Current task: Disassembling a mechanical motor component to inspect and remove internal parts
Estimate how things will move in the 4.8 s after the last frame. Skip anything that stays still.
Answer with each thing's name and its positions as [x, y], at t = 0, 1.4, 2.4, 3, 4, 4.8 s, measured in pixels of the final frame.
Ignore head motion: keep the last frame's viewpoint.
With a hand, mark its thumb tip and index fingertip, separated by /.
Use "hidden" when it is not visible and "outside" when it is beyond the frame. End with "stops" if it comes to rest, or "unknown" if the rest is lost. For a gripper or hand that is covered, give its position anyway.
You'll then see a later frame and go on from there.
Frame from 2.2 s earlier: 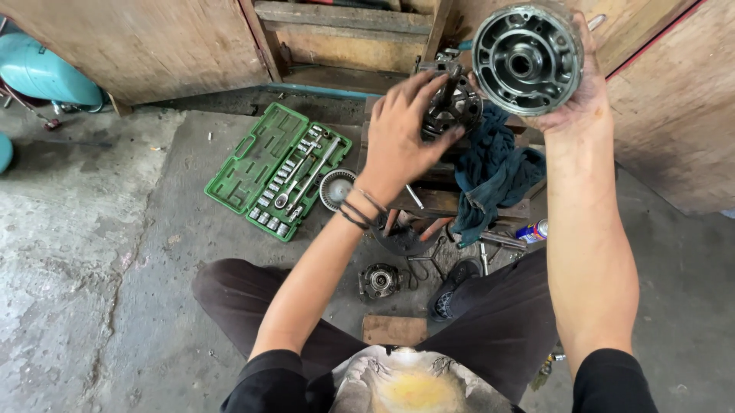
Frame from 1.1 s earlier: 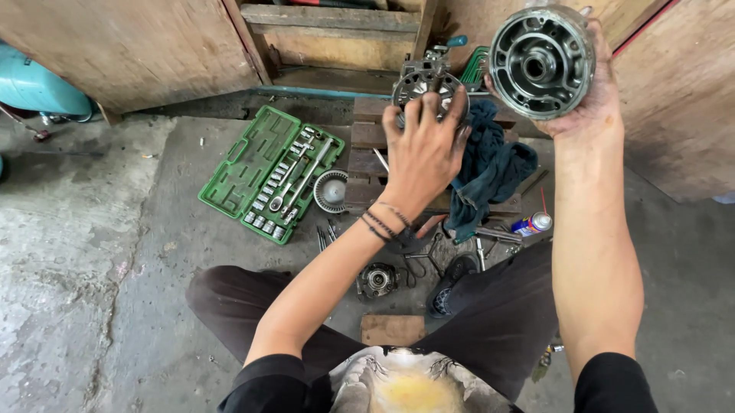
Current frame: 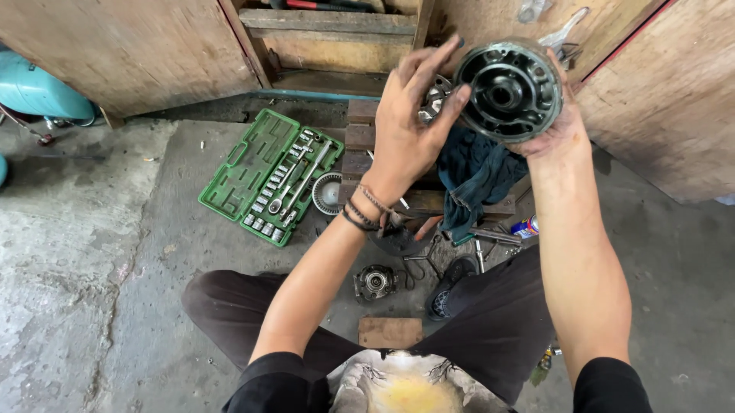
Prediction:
round metal compressor cover with tubular neck: [508, 91] [456, 46] [461, 33] [454, 30] [457, 48] [514, 34]
left hand: [472, 95]/[458, 43] [423, 41]/[420, 4] [411, 32]/[409, 12] [396, 56]/[406, 7] [403, 77]/[409, 27] [422, 95]/[430, 72]
right hand: [533, 26]/[483, 49] [506, 21]/[448, 11] [504, 1]/outside [464, 57]/[455, 6] [480, 85]/[465, 22] [566, 45]/[514, 8]

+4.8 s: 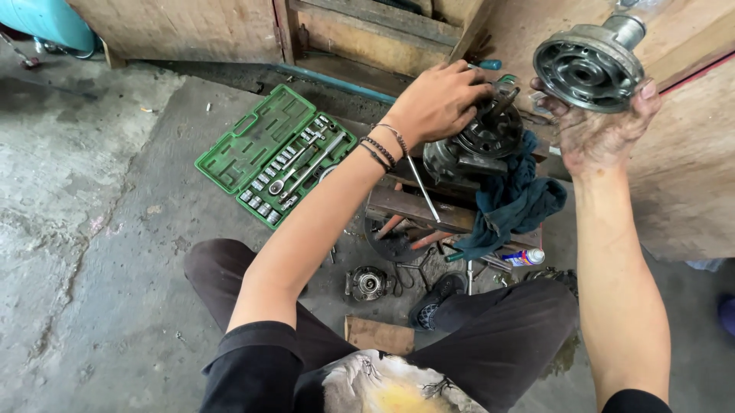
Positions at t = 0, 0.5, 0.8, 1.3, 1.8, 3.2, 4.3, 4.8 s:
round metal compressor cover with tubular neck: [590, 67] [576, 68] [578, 64] [583, 61] [570, 54] [501, 75] [491, 88] [484, 97]
left hand: [474, 105]/[487, 84] [472, 104]/[487, 83] [491, 86]/[514, 47] [541, 84]/[551, 32] [513, 80]/[546, 42] [470, 55]/[473, 55] [462, 77]/[457, 69] [454, 79]/[452, 89]
right hand: [647, 88]/[592, 42] [639, 82]/[589, 41] [651, 76]/[584, 40] [668, 80]/[581, 25] [648, 46]/[585, 38] [539, 61]/[528, 59] [522, 72]/[512, 69] [516, 79]/[513, 75]

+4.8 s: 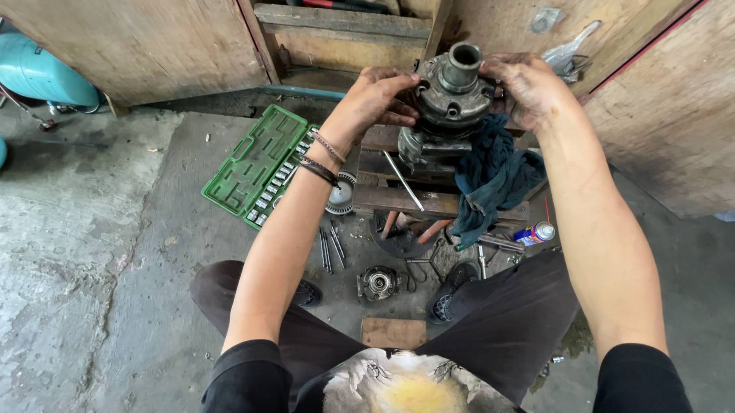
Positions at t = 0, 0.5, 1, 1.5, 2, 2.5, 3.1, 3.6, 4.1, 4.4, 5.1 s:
left hand: [416, 77]/[419, 86] [414, 84]/[417, 92] [415, 85]/[417, 89] [418, 82]/[421, 92] [421, 89]/[406, 106] [416, 79]/[402, 99] [412, 75]/[403, 98] [411, 78]/[403, 98] [412, 81]/[385, 91] [413, 85]/[386, 93] [413, 86]/[399, 102]
right hand: [483, 65]/[482, 61] [479, 65]/[478, 68] [477, 66]/[479, 68] [478, 65]/[486, 62] [490, 69]/[481, 62] [483, 66]/[481, 65] [478, 77]/[477, 80] [469, 78]/[471, 81] [469, 82]/[464, 76] [469, 83]/[467, 80] [468, 85]/[469, 79]

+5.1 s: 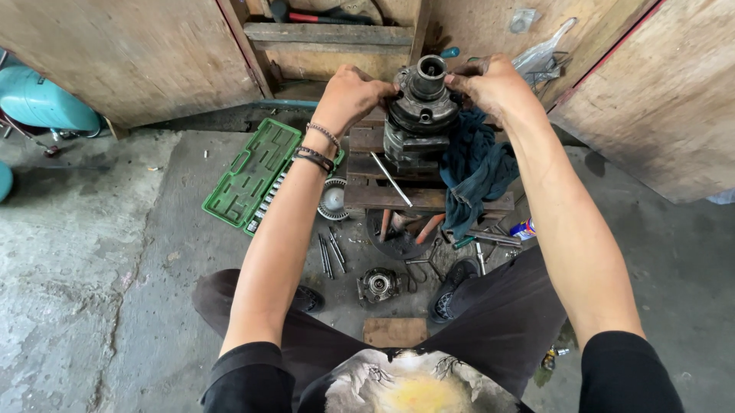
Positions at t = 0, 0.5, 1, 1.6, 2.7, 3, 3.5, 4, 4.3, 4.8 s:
left hand: [393, 87]/[382, 103] [393, 92]/[380, 108] [396, 96]/[384, 98] [427, 133]/[405, 75] [411, 110]/[411, 79] [414, 120]/[407, 86] [399, 106]/[392, 82] [397, 89]/[392, 74] [400, 91]/[398, 74] [337, 101]/[345, 80]
right hand: [447, 83]/[448, 78] [446, 83]/[447, 72] [448, 86]/[446, 72] [446, 92]/[444, 82] [450, 90]/[449, 79] [447, 92]/[445, 81] [440, 86]/[440, 78] [464, 42]/[460, 44] [451, 36]/[443, 53] [489, 96]/[496, 81]

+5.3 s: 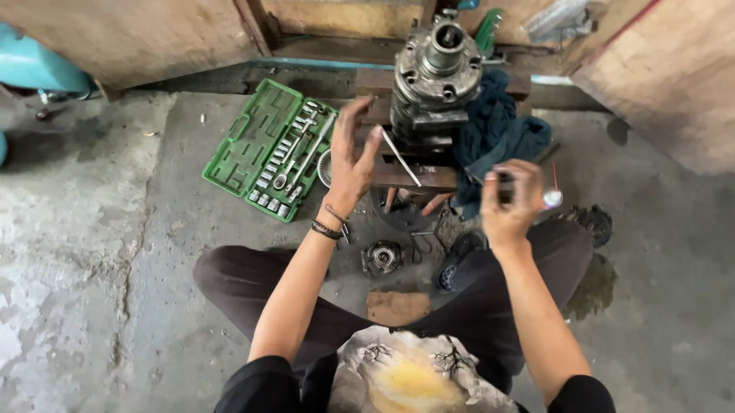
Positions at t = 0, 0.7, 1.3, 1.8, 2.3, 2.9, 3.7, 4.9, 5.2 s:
round metal compressor cover with tubular neck: [440, 63] [439, 75] [434, 75] [426, 75] [428, 85] [430, 96] [403, 101] [423, 64] [419, 78]
hammer with black-wrapped wooden handle: hidden hidden hidden hidden hidden hidden hidden [573, 88] [511, 88]
left hand: [384, 129]/[372, 97] [463, 74]/[432, 36] [462, 83]/[446, 43] [456, 79]/[442, 39] [451, 84]/[432, 40] [445, 107]/[431, 68] [412, 107]/[404, 71] [387, 53]/[393, 36] [383, 70]/[391, 50]
right hand: [489, 173]/[496, 170] [521, 207]/[527, 203] [455, 240]/[459, 240] [437, 250]/[436, 250] [453, 232]/[457, 234] [471, 223]/[478, 229] [479, 203]/[483, 201] [583, 128]/[596, 94] [522, 109]/[517, 91]

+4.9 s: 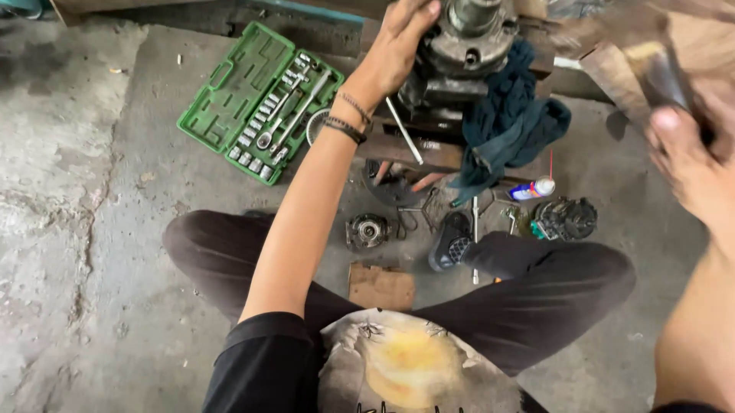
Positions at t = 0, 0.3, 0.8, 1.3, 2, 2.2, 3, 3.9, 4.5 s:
round metal compressor cover with tubular neck: [471, 32] [462, 49] [461, 65] [461, 64] [461, 62] [452, 57] [428, 56] [433, 41] [428, 46]
metal compressor body with shaft: [450, 85] [450, 85] [450, 85] [450, 85] [450, 85] [450, 85] [429, 120] [421, 107] [420, 112]
hammer with black-wrapped wooden handle: [660, 75] [597, 68] [571, 86] [572, 86] [606, 101] [563, 98] [495, 116] [509, 101] [509, 101]
left hand: [432, 15]/outside [424, 35]/[435, 12] [430, 60]/[439, 42] unknown
right hand: [661, 124]/[683, 83] [598, 97]/[595, 74] [592, 115]/[590, 96] [592, 116]/[592, 111] [594, 121]/[592, 127] [555, 125]/[549, 120] [478, 160]/[514, 121] [395, 114]/[467, 3] [400, 117]/[465, 9]

